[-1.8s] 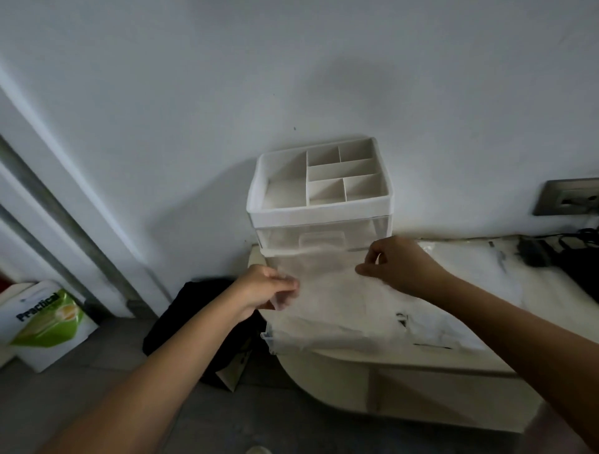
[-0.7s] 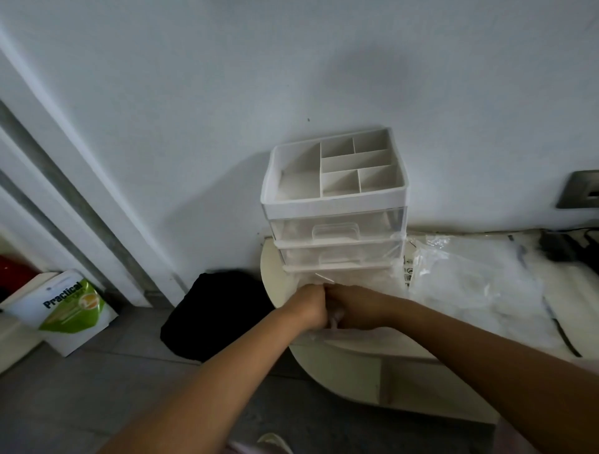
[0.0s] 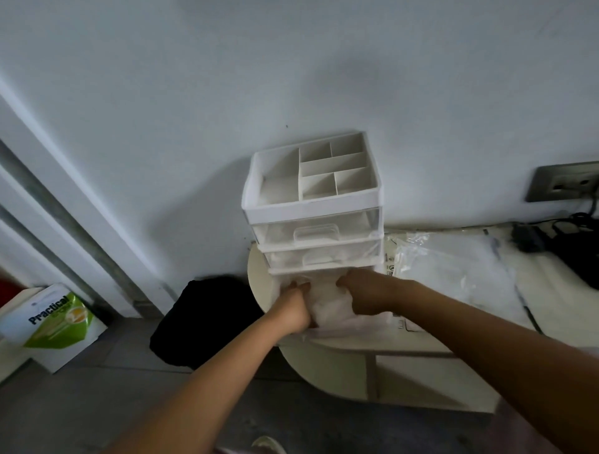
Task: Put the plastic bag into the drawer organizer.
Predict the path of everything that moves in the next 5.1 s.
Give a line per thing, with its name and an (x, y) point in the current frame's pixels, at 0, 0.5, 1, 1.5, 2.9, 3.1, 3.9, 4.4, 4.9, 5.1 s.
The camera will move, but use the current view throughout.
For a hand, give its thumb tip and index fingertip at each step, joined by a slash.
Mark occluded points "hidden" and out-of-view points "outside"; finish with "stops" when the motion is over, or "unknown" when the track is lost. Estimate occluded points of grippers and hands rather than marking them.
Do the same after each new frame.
thin clear plastic glove: (329, 303) (308, 302) (308, 302) (308, 302) hidden hidden hidden hidden hidden hidden
thin clear plastic glove: hidden hidden hidden (517, 309) (378, 310) (351, 326) (320, 303) (319, 306) (327, 305) (329, 304)
left hand: (317, 319)/(306, 281) (382, 277)/(360, 295) (471, 320)/(454, 285) (480, 320)/(470, 304) (355, 283)/(342, 293) (345, 258)/(332, 293) (300, 276)/(293, 288) (316, 272)/(309, 268) (317, 325)/(309, 280) (317, 325)/(310, 281)
right hand: (353, 299)/(336, 283) (488, 287)/(496, 266) (521, 284)/(522, 267) (499, 297)/(485, 291) (388, 235)/(373, 256) (364, 292)/(354, 289) (331, 289)/(309, 284) (324, 310)/(316, 282) (351, 325)/(322, 278) (345, 321)/(320, 276)

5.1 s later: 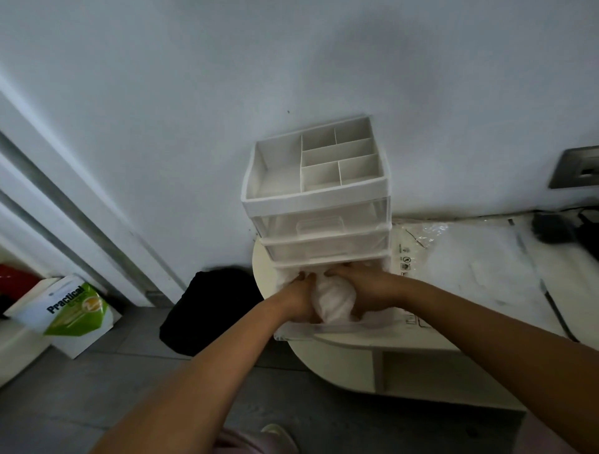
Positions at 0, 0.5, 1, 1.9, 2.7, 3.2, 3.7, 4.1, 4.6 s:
thin clear plastic glove: (333, 300) (348, 298) (357, 300) (357, 300) (357, 300) (357, 300) (357, 300) hidden hidden
thin clear plastic glove: hidden hidden hidden (569, 278) outside outside (507, 285) (378, 283) (330, 301)
left hand: (322, 319)/(315, 274) (323, 291)/(317, 270) (491, 305)/(471, 278) (529, 307)/(468, 264) (569, 297)/(536, 253) (463, 172)/(500, 213) (420, 232)/(416, 241) (324, 249)/(324, 254) (301, 260)/(294, 268)
right hand: (350, 316)/(325, 270) (412, 258)/(425, 261) (529, 280)/(541, 262) (545, 270)/(544, 262) outside/(568, 213) (561, 193)/(526, 178) (447, 205)/(420, 214) (397, 233)/(403, 246) (332, 286)/(306, 277)

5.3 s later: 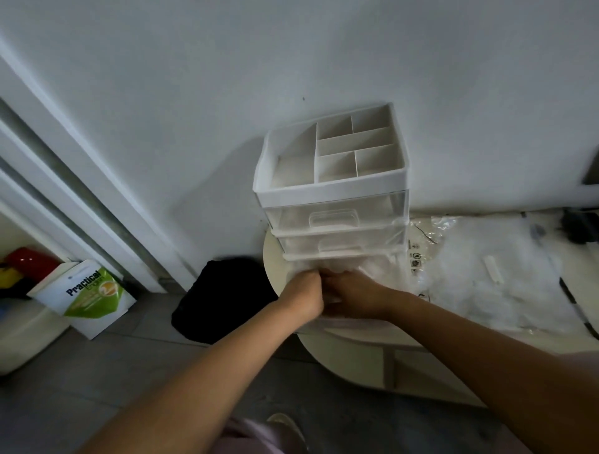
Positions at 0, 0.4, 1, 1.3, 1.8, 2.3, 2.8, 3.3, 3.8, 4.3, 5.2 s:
thin clear plastic glove: (342, 290) (342, 291) (378, 298) (378, 298) (378, 298) (378, 298) (378, 298) (378, 298) (378, 298) (378, 298) hidden
thin clear plastic glove: hidden hidden hidden hidden (567, 301) (581, 304) outside outside (584, 257) (514, 264) (352, 285)
left hand: (322, 290)/(322, 278) (329, 289)/(326, 272) (337, 284)/(341, 261) (466, 265)/(451, 274) (515, 303)/(480, 265) (540, 306)/(476, 259) (522, 305)/(476, 265) (533, 227)/(572, 248) (493, 195)/(533, 230) (471, 224)/(478, 224) (316, 257)/(313, 278)
right hand: (320, 311)/(313, 289) (350, 308)/(348, 266) (473, 246)/(479, 236) (546, 282)/(568, 286) (566, 312)/(582, 294) outside/(597, 314) outside outside (571, 239)/outside (545, 188)/(534, 218) (416, 220)/(435, 222)

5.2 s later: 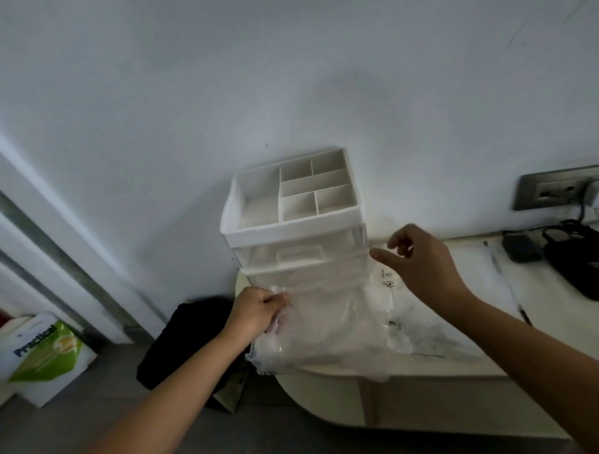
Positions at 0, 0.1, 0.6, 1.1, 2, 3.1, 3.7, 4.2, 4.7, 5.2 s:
thin clear plastic glove: (323, 318) (316, 318) (299, 328) (316, 327) (323, 328) (341, 332) stops
thin clear plastic glove: hidden hidden hidden hidden hidden hidden (543, 304) outside (493, 262) (447, 290)
left hand: (286, 293)/(285, 314) (283, 294)/(279, 316) (276, 293)/(260, 310) (307, 338)/(295, 323) (298, 344)/(287, 328) (500, 317)/(452, 283) (499, 314)/(456, 278) (499, 317)/(452, 286) (428, 225)/(463, 256) (396, 264)/(410, 263)
right hand: (372, 251)/(389, 252) (338, 269)/(344, 266) (313, 332)/(298, 315) (304, 332)/(297, 319) (371, 289)/(364, 283) (508, 304)/(519, 290) (517, 288)/(519, 292) (564, 238)/(575, 245) (467, 301)/(468, 298) (418, 247)/(438, 249)

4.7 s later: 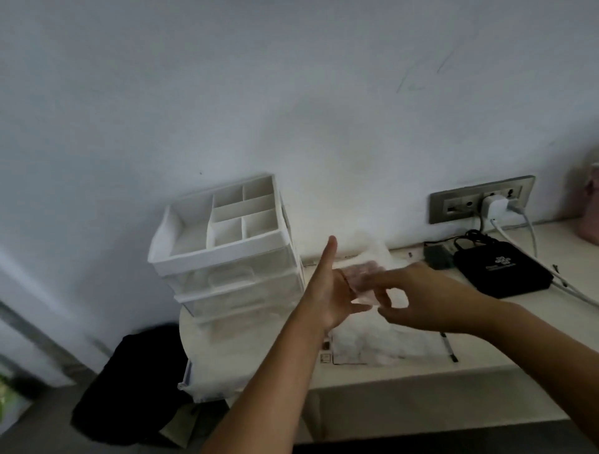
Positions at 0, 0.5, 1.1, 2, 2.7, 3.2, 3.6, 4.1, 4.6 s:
thin clear plastic glove: (373, 276) (323, 306) (245, 364) (213, 350) (240, 345) (255, 347) (249, 351) stops
left hand: (343, 243)/(376, 268) (310, 281)/(322, 279) (247, 307)/(250, 311) (204, 318)/(197, 314) (242, 363)/(233, 337) (239, 361)/(235, 340) (259, 306)/(254, 323) (383, 324)/(371, 302) (398, 335)/(372, 302)
right hand: (371, 310)/(372, 308) (322, 265)/(346, 265) (253, 326)/(265, 325) (240, 370)/(230, 334) (259, 353)/(257, 312) (270, 316)/(270, 305) (408, 277)/(407, 281) (443, 301)/(441, 291) (424, 293)/(431, 300)

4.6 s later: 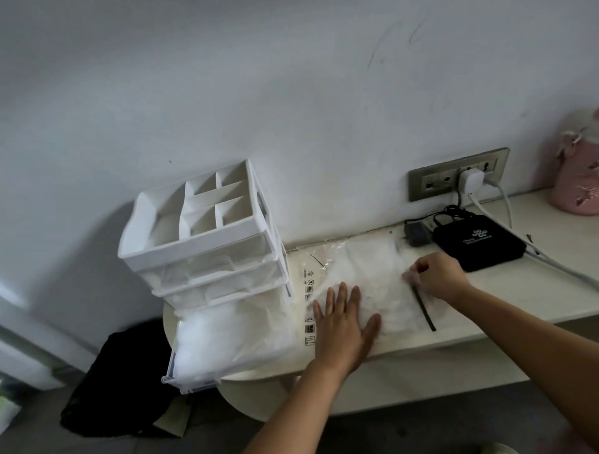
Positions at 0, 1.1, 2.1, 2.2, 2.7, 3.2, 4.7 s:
thin clear plastic glove: (408, 279) (392, 261) (262, 306) (251, 320) (221, 339) (230, 333) (206, 337)
left hand: (379, 313)/(355, 283) (327, 231)/(369, 254) (239, 283)/(240, 294) (223, 291)/(223, 305) (213, 307)/(200, 323) (217, 332)/(220, 319) (282, 288)/(267, 311)
right hand: (406, 271)/(413, 277) (381, 230)/(379, 249) (287, 238)/(292, 253) (282, 228)/(291, 233) (237, 333)/(211, 321) (220, 359)/(206, 332) (430, 277)/(429, 279)

